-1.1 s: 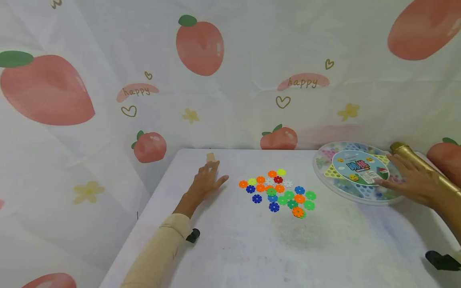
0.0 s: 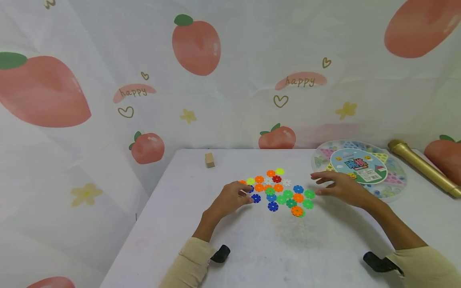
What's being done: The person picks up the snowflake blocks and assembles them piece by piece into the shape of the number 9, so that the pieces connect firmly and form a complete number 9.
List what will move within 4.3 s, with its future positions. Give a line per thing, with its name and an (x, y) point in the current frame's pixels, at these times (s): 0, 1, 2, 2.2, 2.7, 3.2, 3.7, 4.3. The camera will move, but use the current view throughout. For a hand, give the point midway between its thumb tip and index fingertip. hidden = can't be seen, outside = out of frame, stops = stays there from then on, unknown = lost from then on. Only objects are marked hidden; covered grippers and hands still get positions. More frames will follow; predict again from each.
dark blue snowflake block: (256, 198) (256, 201) (266, 196) (270, 196) (275, 197) (276, 198) (278, 198) hidden
light green snowflake block: (310, 194) (310, 194) (288, 195) (285, 196) (284, 196) (284, 197) stops
left hand: (252, 197) (257, 204) (265, 196) (269, 196) (274, 195) (275, 196) (276, 196) (280, 200)
right hand: (312, 185) (306, 196) (289, 200) (285, 199) (284, 198) (284, 200) stops

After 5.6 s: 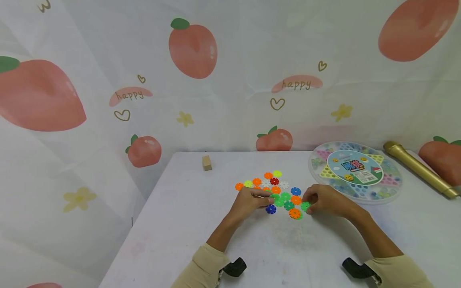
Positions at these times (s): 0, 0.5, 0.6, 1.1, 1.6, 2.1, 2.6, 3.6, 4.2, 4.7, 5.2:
light green snowflake block: (275, 198) (276, 199) (277, 199) (278, 199) (279, 200) (280, 201) (280, 201) (276, 208) stops
light green snowflake block: (305, 206) (299, 200) (296, 199) (289, 199) (287, 199) (286, 200) (286, 201) (282, 203) (279, 201) stops
left hand: (272, 200) (273, 200) (274, 200) (277, 201) (279, 203) (281, 205) (281, 204) (279, 199) (275, 200) stops
right hand: (303, 210) (297, 203) (295, 202) (290, 199) (288, 199) (287, 201) (286, 200) (282, 201) (289, 205) (290, 214) (293, 216)

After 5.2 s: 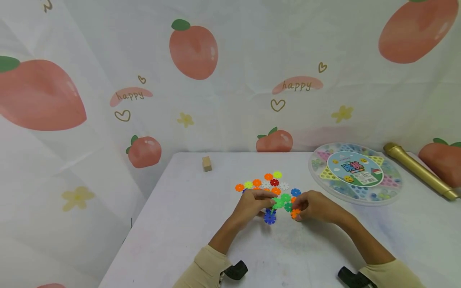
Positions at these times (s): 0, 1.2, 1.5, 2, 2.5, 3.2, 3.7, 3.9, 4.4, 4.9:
orange snowflake block: (295, 213) (288, 202) (287, 200) (286, 198) (285, 198) (284, 200) (284, 202) (284, 203) (276, 197) (275, 198)
right hand: (293, 217) (287, 203) (286, 202) (287, 199) (285, 201) (286, 203) (285, 206) (284, 207) (289, 209) (294, 217)

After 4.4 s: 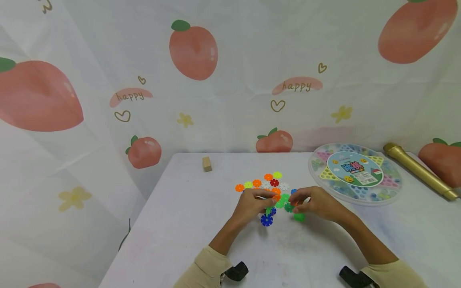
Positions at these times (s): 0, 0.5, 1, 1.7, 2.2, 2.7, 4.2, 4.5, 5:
dark blue snowflake block: (267, 220) (261, 217) (260, 217) (263, 218) (264, 221) (265, 223) (274, 236) stops
light green snowflake block: (269, 212) (265, 210) (264, 210) (266, 212) (267, 214) (268, 216) (273, 227) stops
orange snowflake block: (277, 198) (275, 198) (276, 199) (279, 201) (280, 203) (281, 204) (277, 208) (274, 207) (273, 206)
light green snowflake block: (299, 217) (299, 217) (299, 217) (290, 201) (288, 202) (287, 204) (283, 203) (279, 202) (279, 202)
right hand: (289, 209) (294, 218) (297, 220) (291, 201) (290, 200) (286, 202) (285, 199) (292, 193) (295, 195)

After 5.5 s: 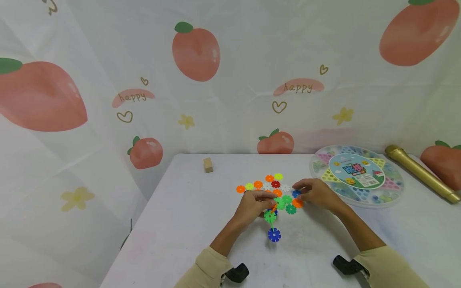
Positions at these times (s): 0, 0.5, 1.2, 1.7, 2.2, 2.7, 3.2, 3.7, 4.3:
dark blue snowflake block: (274, 234) (275, 235) (273, 234) (276, 233) (278, 235) (279, 236) (281, 235) (278, 243) (272, 239)
orange snowflake block: (274, 208) (275, 208) (274, 208) (273, 207) (275, 209) (275, 209) (277, 209) (272, 217) (267, 214)
light blue snowflake block: (297, 194) (299, 197) (293, 197) (288, 199) (286, 199) (285, 199) (286, 198) (283, 202) (278, 201)
right hand: (294, 195) (296, 198) (292, 200) (286, 202) (285, 202) (285, 204) (286, 200) (283, 207) (290, 203)

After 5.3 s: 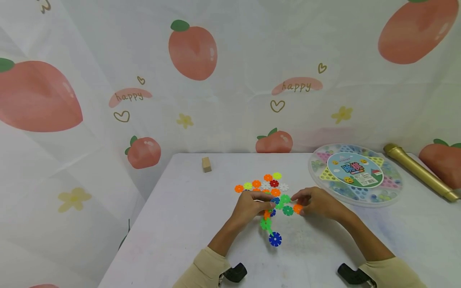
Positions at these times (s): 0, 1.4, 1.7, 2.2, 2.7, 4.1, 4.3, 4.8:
dark blue snowflake block: (275, 239) (265, 240) (267, 242) (270, 243) (274, 241) (271, 242) (276, 242) (284, 247)
light green snowflake block: (271, 232) (263, 231) (265, 233) (267, 234) (270, 232) (268, 233) (272, 233) (278, 239)
orange snowflake block: (297, 209) (290, 203) (289, 205) (287, 203) (285, 201) stops
right hand: (295, 209) (288, 203) (287, 203) (285, 201) stops

